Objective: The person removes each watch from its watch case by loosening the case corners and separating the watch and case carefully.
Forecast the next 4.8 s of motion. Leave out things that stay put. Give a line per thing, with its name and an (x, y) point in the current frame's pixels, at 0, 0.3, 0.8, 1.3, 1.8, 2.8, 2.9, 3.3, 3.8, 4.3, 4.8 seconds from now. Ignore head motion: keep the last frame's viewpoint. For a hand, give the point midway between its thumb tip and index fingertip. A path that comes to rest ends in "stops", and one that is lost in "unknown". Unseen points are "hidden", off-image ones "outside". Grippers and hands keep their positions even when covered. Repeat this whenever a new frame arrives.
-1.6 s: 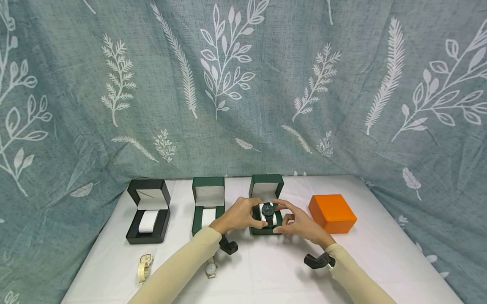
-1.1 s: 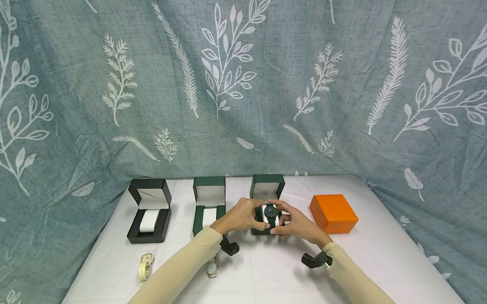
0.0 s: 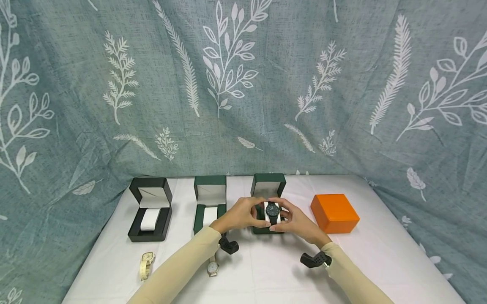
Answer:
black wristwatch: (272, 211) (272, 211) (273, 211) (274, 212) (276, 211) (277, 211) (277, 211) (278, 212) (278, 212) (279, 212) (283, 214)

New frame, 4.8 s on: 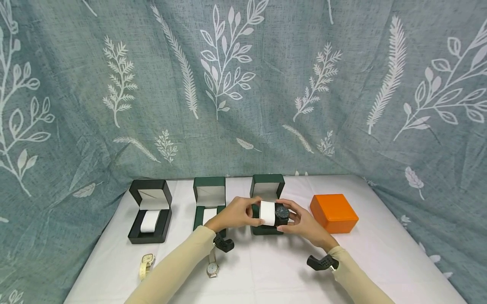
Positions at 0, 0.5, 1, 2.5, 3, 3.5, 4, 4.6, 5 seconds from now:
black wristwatch: (282, 215) (283, 218) (281, 224) (273, 242) (271, 250) (271, 255) (272, 258) (274, 260) (275, 262)
right hand: (282, 211) (282, 216) (280, 221) (275, 240) (273, 247) (276, 248) stops

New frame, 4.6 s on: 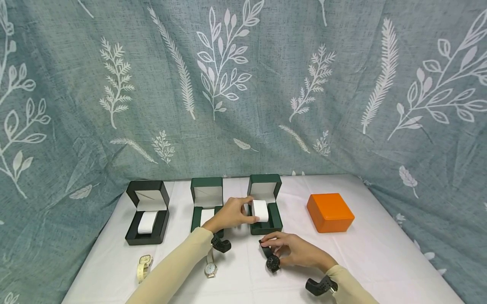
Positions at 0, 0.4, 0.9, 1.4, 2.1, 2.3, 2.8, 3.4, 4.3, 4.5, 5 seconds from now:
right hand: (274, 250) (276, 249) (276, 249) (279, 240) (284, 221) (284, 216) (281, 210) stops

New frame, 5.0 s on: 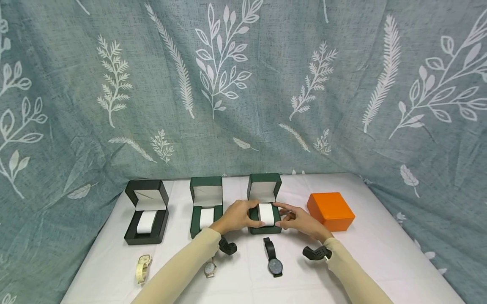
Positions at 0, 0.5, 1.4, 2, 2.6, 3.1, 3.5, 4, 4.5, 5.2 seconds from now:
left hand: (268, 210) (267, 211) (267, 211) (267, 208) (275, 208) (284, 210) (294, 214) (303, 214) (309, 213) (316, 214)
right hand: (280, 210) (280, 211) (279, 210) (282, 212) (289, 212) (300, 209) (309, 207) (324, 204) (337, 202) (345, 206)

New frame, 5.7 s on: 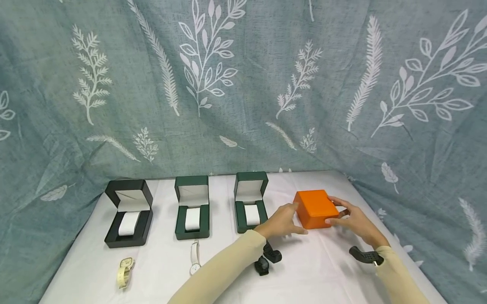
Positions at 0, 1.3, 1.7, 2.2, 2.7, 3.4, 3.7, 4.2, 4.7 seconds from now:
right hand: (330, 205) (327, 202) (327, 202) (326, 203) (327, 203) (327, 199) (327, 195) (326, 190) (325, 189)

